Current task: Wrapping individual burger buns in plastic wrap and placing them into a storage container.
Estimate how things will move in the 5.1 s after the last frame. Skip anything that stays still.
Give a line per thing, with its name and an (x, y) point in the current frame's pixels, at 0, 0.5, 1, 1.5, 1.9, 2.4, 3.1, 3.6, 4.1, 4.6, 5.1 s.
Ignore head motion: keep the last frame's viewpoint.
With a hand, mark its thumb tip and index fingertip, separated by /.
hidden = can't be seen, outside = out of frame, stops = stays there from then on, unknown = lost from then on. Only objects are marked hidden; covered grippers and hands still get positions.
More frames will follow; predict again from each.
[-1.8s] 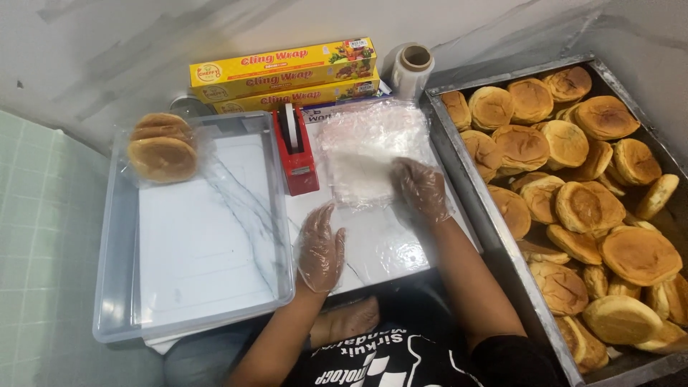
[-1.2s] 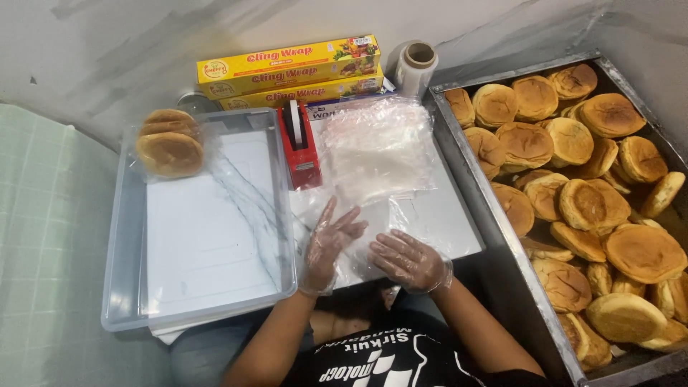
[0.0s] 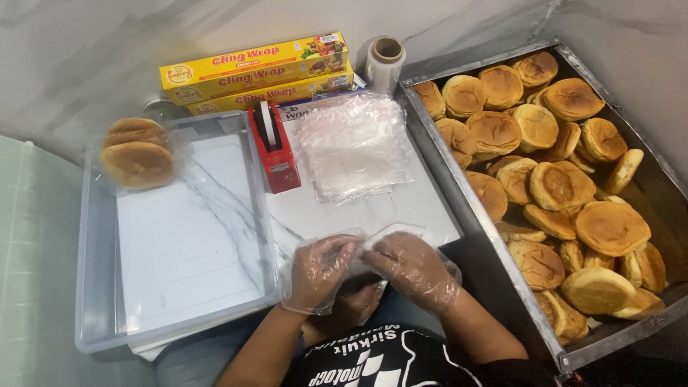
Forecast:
golden burger bun: (555, 186) (555, 186) (555, 186) (555, 186) (555, 181) (576, 171) (398, 252) (381, 244) (361, 231) (376, 241) (368, 264)
clear plastic bag: (360, 231) (351, 227) (336, 221) (326, 211) (325, 212) (318, 215) (328, 212) (345, 225) (353, 228) (368, 246) (368, 268)
left hand: (358, 243)/(360, 239) (371, 260)/(385, 245) (346, 253)/(354, 242) (324, 241)/(333, 229) (320, 240)/(325, 223) (318, 240)/(323, 221) (326, 247)/(331, 225) (360, 280)/(374, 254) (386, 286)/(396, 262) (316, 265)/(278, 231) (337, 247)/(350, 232)
right hand: (364, 257)/(361, 254) (353, 269)/(340, 243) (359, 280)/(347, 257) (571, 221)/(587, 199) (525, 203)/(553, 194) (570, 185)/(590, 170) (417, 255)/(407, 239) (395, 257)/(385, 231) (382, 234)/(373, 237) (398, 250)/(389, 231) (399, 271)/(376, 253)

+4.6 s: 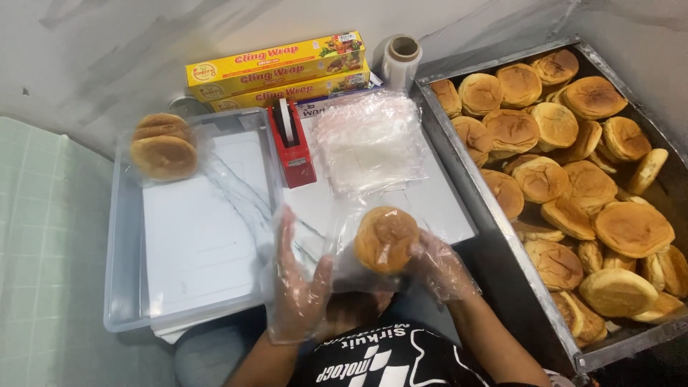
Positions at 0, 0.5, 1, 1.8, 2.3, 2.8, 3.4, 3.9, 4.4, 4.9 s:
golden burger bun: (386, 239) (378, 261) (376, 268) (366, 275) (347, 250) (342, 249) (376, 247) (387, 251) (367, 229) (358, 235)
clear plastic bag: (378, 243) (378, 264) (379, 268) (375, 273) (353, 241) (354, 240) (376, 240) (385, 246) (367, 237) (360, 238)
left hand: (327, 258)/(292, 224) (347, 242)/(361, 229) (343, 241)/(366, 229) (363, 265)/(374, 238) (337, 243)/(329, 215) (327, 244)/(323, 217) (326, 247)/(327, 220) (350, 247)/(357, 240) (333, 248)/(342, 245) (341, 270)/(344, 261)
right hand: (408, 247)/(400, 229) (408, 268)/(386, 251) (392, 278)/(378, 239) (397, 269)/(393, 235) (431, 249)/(413, 214) (421, 220)/(415, 223) (405, 216)/(398, 215) (400, 224)/(404, 223) (397, 231)/(406, 230) (397, 260)/(390, 258)

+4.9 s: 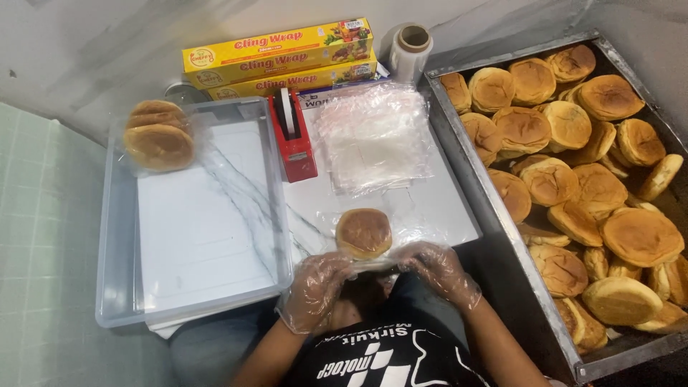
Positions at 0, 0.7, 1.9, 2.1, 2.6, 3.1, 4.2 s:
golden burger bun: (363, 233) (366, 232) (365, 233) (365, 235) (392, 235) (370, 273) (154, 187)
clear plastic bag: (365, 236) (367, 232) (362, 236) (363, 238) (392, 231) (370, 273) (161, 184)
left hand: (344, 268)/(348, 259) (334, 261)/(333, 256) (336, 246)/(329, 240) (330, 247)/(323, 216) (373, 277)/(329, 220) (381, 286)/(369, 280) (167, 202)/(156, 186)
right hand: (402, 260)/(396, 258) (403, 232)/(405, 239) (349, 272)/(339, 232) (347, 261)/(340, 231) (397, 238)/(390, 213) (373, 246)/(361, 239) (415, 214)/(397, 209)

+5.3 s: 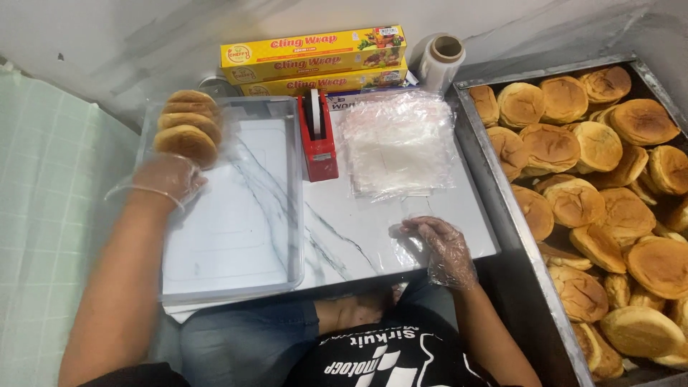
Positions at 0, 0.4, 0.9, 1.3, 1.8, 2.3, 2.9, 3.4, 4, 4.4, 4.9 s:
clear plastic bag: hidden hidden hidden hidden (397, 160) (393, 162) (408, 214) (403, 236) (395, 239) stops
left hand: (203, 179)/(195, 179) (208, 187)/(199, 175) (260, 208)/(246, 179) (378, 255)/(373, 227) (369, 240)/(358, 214) (367, 240)/(356, 213) (353, 254)/(346, 210) (370, 243)/(377, 233) (374, 256)/(381, 251) (373, 259)/(367, 260) (389, 250)/(383, 249)
right hand: (414, 224)/(410, 219) (416, 225)/(413, 220) (415, 230)/(409, 224) (417, 227)/(414, 221) (406, 190)/(410, 183) (401, 165)/(398, 154) (449, 207)/(446, 193) (418, 250)/(447, 212) (395, 264)/(399, 245) (386, 270)/(396, 259) (392, 270)/(386, 258)

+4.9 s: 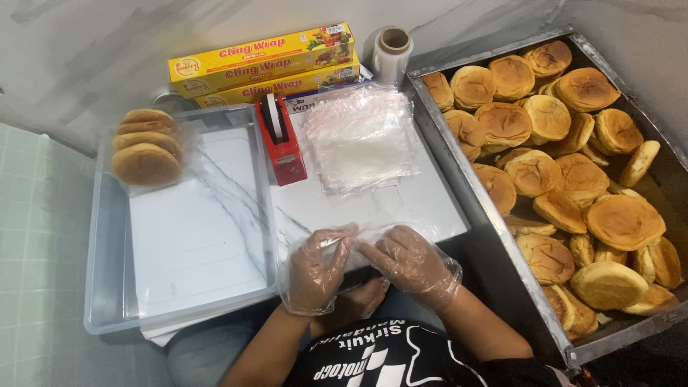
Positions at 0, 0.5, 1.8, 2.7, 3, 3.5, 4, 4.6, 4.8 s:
wide golden burger bun: (625, 221) (625, 221) (621, 217) (497, 257) (378, 250) (358, 228) (361, 226) (363, 262) (361, 262)
clear plastic bag: (360, 231) (347, 232) (317, 206) (309, 208) (331, 205) (349, 221) (355, 229) (365, 266) (364, 265)
left hand: (359, 238)/(354, 239) (380, 296)/(389, 277) (319, 244)/(323, 223) (320, 240)/(323, 218) (334, 244)/(340, 222) (375, 272)/(384, 252) (404, 312)/(415, 288) (349, 266)/(365, 254) (368, 257)/(361, 251)
right hand: (364, 258)/(358, 247) (341, 262)/(331, 236) (597, 237)/(635, 198) (511, 259)/(517, 227) (392, 252)/(388, 231) (381, 240)/(374, 228) (386, 237)/(383, 234) (393, 250)/(391, 232) (400, 240)/(393, 228)

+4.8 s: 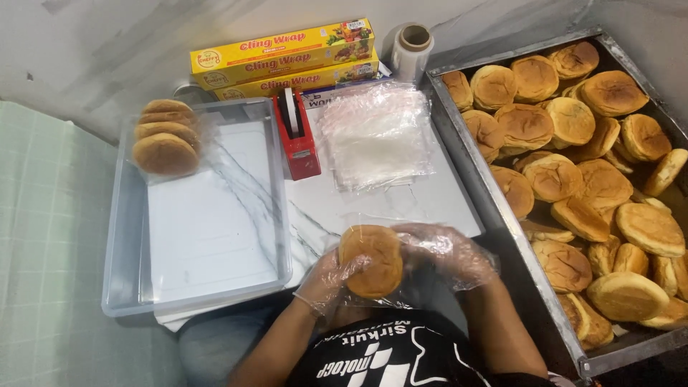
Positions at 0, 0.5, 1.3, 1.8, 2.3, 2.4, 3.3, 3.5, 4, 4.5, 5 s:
wide golden burger bun: (371, 260) (374, 271) (344, 225) (381, 247) (375, 222) (375, 222) (364, 231) (365, 232) (365, 232) (359, 231) (362, 220)
clear plastic bag: (374, 263) (378, 259) (351, 219) (379, 238) (377, 227) (376, 232) (365, 232) (366, 232) (366, 232) (357, 232) (358, 225)
left hand: (378, 256)/(371, 249) (376, 271)/(378, 262) (345, 229)/(344, 219) (338, 242)/(324, 211) (338, 223)/(348, 220) (337, 231)/(349, 232) (335, 254)/(336, 247) (338, 243)/(333, 251) (339, 245)/(332, 249) (334, 240)/(328, 234) (336, 253)/(300, 217)
right hand: (412, 240)/(404, 228) (375, 230)/(357, 204) (411, 240)/(391, 201) (403, 210)/(392, 212) (409, 204)/(402, 203) (409, 207)/(401, 208) (401, 238)/(399, 240) (396, 231)/(403, 239) (402, 221)/(405, 216) (343, 276)/(335, 228) (364, 244)/(351, 210)

